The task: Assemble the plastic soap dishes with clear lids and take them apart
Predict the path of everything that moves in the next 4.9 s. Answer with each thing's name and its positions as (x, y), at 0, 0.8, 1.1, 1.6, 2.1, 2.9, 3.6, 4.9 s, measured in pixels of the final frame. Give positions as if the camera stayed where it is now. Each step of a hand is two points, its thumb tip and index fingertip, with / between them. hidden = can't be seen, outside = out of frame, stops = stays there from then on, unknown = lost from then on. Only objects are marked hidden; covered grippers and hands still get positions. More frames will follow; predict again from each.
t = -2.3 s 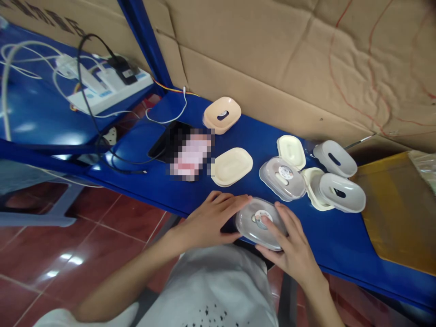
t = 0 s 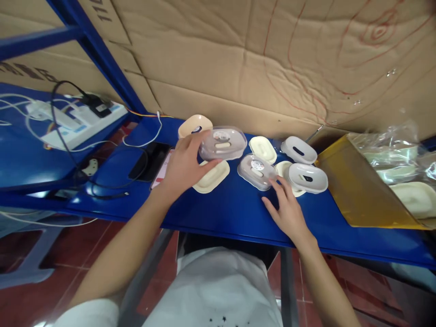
grey soap dish with clear lid: (223, 144) (225, 135) stops
grey soap dish with clear lid: (258, 172) (238, 159) stops
clear lid with sticker: (279, 145) (281, 145) (281, 144) (281, 149) (278, 149) (239, 215) (244, 206) (251, 191)
grey slotted soap tray: (299, 151) (299, 151) (299, 151) (299, 151) (299, 151) (299, 151) (281, 146) (224, 212)
left hand: (218, 159)/(211, 132) (220, 149)/(219, 131) (222, 151)/(224, 138) (217, 151)/(221, 140) (214, 151)/(224, 143) (231, 228)/(238, 203) (232, 226)/(237, 204) (212, 228)/(214, 213)
right hand: (265, 198)/(268, 178) (280, 153)/(271, 141) (281, 154)/(278, 137) (279, 160)/(276, 142) (274, 159)/(272, 140) (237, 239)/(229, 194) (275, 155)/(275, 149) (270, 183)/(267, 170)

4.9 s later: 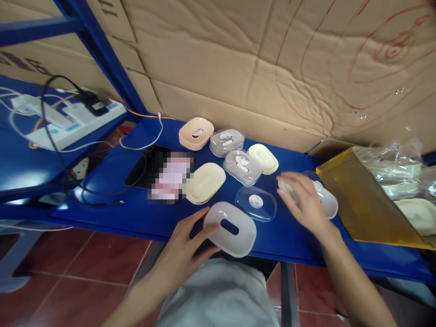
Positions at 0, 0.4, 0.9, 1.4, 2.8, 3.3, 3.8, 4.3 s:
clear lid with sticker: (255, 203) (255, 203) (255, 203) (255, 203) (263, 197) (264, 200) (242, 218) (241, 219)
grey slotted soap tray: (230, 228) (228, 227) (226, 220) (230, 223) (240, 227) (237, 225) (242, 220) (241, 222)
cream soap dish base: (264, 159) (261, 155) (285, 177) (231, 247) (238, 226) (235, 226) hidden hidden
left hand: (215, 243)/(218, 226) (214, 241)/(218, 225) (209, 236)/(211, 221) (215, 240)/(215, 224) (220, 240)/(232, 222) (222, 243)/(223, 214) (234, 238)/(231, 203) (230, 238)/(230, 205)
right hand: (277, 196)/(273, 182) (262, 170)/(264, 156) (291, 202)/(295, 194) (247, 256)/(246, 231) (275, 211)/(266, 193) (268, 216)/(269, 198) (248, 243)/(246, 217) (250, 242)/(246, 219)

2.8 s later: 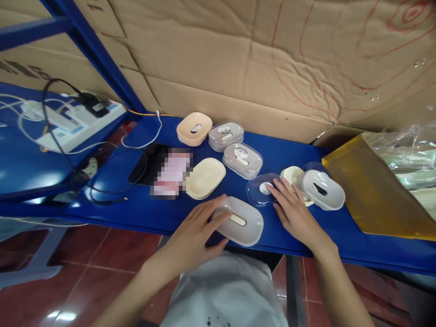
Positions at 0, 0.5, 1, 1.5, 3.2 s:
clear lid with sticker: (264, 190) (265, 194) (242, 212) (241, 212) (246, 211)
grey slotted soap tray: (238, 221) (235, 221) (242, 216) (241, 217) (246, 214)
left hand: (221, 234)/(232, 216) (223, 236)/(223, 209) (235, 231)/(230, 197) (231, 232)/(230, 200) (236, 230)/(234, 199)
right hand: (277, 205)/(267, 186) (269, 210)/(270, 191) (249, 236)/(246, 211) (251, 236)/(245, 213) (260, 307)/(226, 290)

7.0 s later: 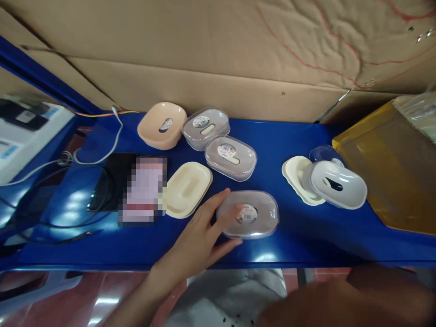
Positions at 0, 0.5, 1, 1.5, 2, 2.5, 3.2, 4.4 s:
clear lid with sticker: (248, 213) (252, 213) (251, 205) (280, 204) (266, 154) (262, 137) stops
grey slotted soap tray: (248, 217) (252, 217) (250, 208) (279, 208) (265, 158) (262, 143) stops
cream soap dish base: (187, 189) (187, 189) (187, 189) (187, 189) (189, 192) (210, 200) (212, 200) (215, 199)
cream soap dish base: (302, 179) (302, 179) (302, 179) (302, 179) (302, 179) (302, 179) (302, 179) (302, 168)
grey slotted soap tray: (338, 184) (338, 184) (338, 184) (338, 184) (338, 184) (338, 184) (330, 156) (343, 174)
left hand: (236, 234)/(242, 208) (239, 237)/(246, 207) (235, 237)/(243, 207) (233, 234)/(241, 211) (203, 214)/(205, 199) (211, 224)/(226, 218) (214, 217)/(210, 195) (208, 217)/(217, 203)

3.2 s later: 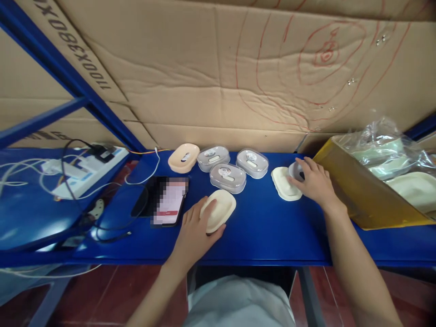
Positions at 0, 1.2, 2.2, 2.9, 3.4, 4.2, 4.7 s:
cream soap dish base: (285, 183) (279, 178) (259, 201) (264, 201) (270, 229) (272, 227) (275, 228)
peach slotted soap tray: (184, 158) (184, 158) (184, 158) (186, 152) (267, 216) (271, 216) (273, 217)
grey slotted soap tray: (300, 172) (308, 183) stops
left hand: (219, 222)/(217, 203) (215, 221)/(222, 207) (216, 222)/(221, 209) (191, 159)/(177, 149) (257, 239)/(262, 219) (264, 233)/(271, 211) (265, 234)/(272, 216)
right hand: (289, 176)/(297, 159) (273, 184)/(274, 178) (257, 211)/(253, 209) (265, 201)/(260, 189) (302, 207)/(294, 193) (282, 233)/(279, 212) (283, 234)/(275, 222)

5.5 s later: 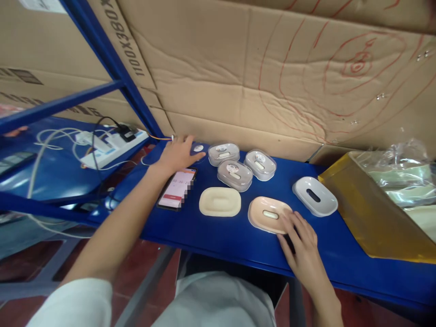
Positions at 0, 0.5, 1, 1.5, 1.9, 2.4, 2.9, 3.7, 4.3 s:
peach slotted soap tray: (270, 215) (271, 215) (278, 218) (272, 217) (273, 217) (273, 218) (273, 217) (273, 229) (275, 202)
clear lid with sticker: (196, 150) (186, 143) (277, 211) (272, 212) (274, 213) (274, 215) (274, 213) (273, 225) (277, 199)
left hand: (204, 154)/(197, 140) (198, 152)/(189, 138) (263, 227)/(278, 206) (260, 226)/(274, 207) (267, 232)/(276, 209) (268, 232)/(277, 210) (271, 234)/(280, 208) (263, 245)/(279, 217) (261, 222)/(272, 204)
right hand: (281, 236)/(279, 216) (279, 235)/(282, 212) (285, 236)/(305, 212) (281, 235)/(288, 214) (281, 236)/(289, 216) (282, 236)/(289, 213) (281, 234)/(288, 210) (273, 244)/(278, 223) (265, 215)/(285, 198)

